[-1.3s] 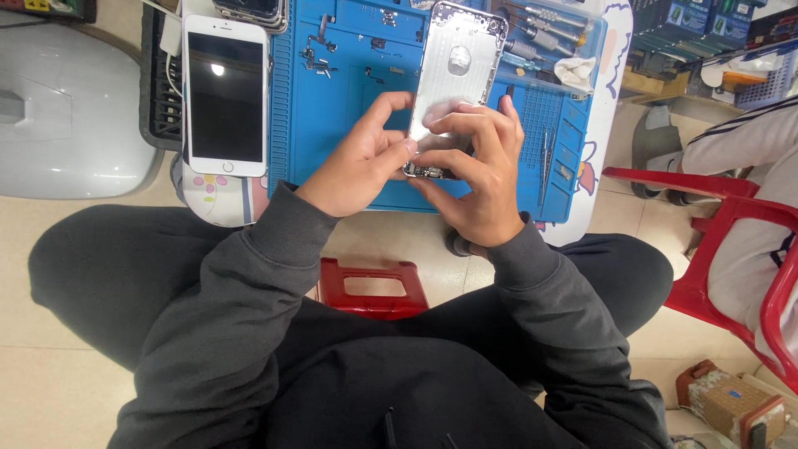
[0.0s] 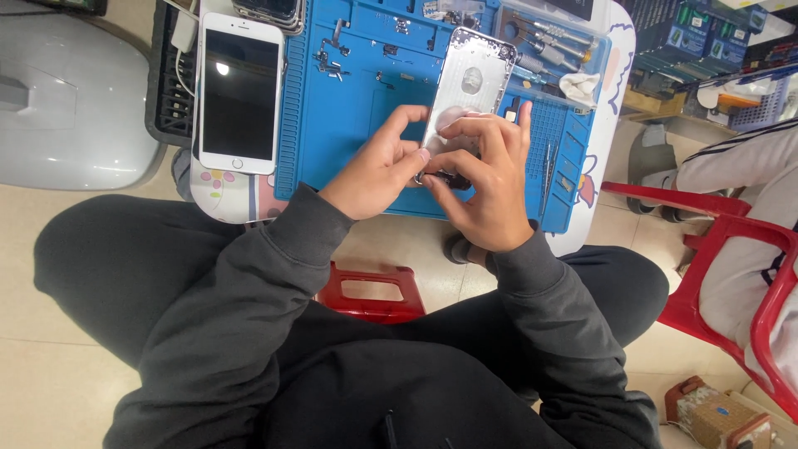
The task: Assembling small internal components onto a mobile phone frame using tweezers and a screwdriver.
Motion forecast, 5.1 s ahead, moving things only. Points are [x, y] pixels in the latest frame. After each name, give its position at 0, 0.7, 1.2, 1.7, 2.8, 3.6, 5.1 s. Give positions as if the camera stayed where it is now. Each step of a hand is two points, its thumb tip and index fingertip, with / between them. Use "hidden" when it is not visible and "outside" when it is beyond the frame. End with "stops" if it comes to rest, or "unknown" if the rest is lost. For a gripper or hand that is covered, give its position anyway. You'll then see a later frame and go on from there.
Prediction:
left hand: [424, 151]/[437, 114] [424, 152]/[436, 113] [421, 155]/[434, 116] [412, 151]/[423, 110] [421, 150]/[435, 102] [421, 154]/[436, 110] [421, 178]/[429, 114]
right hand: [422, 172]/[429, 173] [421, 172]/[429, 171] [421, 174]/[428, 175] [411, 185]/[423, 167] [418, 180]/[428, 170] [421, 170]/[429, 171] [438, 171]/[426, 169]

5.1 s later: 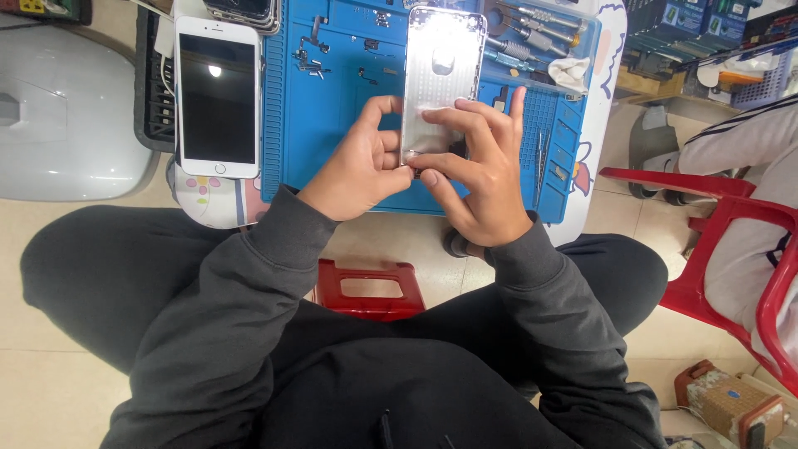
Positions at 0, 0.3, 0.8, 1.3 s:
silver phone frame: [443, 91] [437, 83] [430, 75] [421, 80]
left hand: [407, 174]/[412, 109] [413, 168]/[414, 99] [409, 157]/[405, 90] [419, 152]/[410, 92]
right hand: [420, 167]/[410, 166] [483, 127]/[492, 109] [450, 139]/[462, 117] [447, 141]/[454, 119]

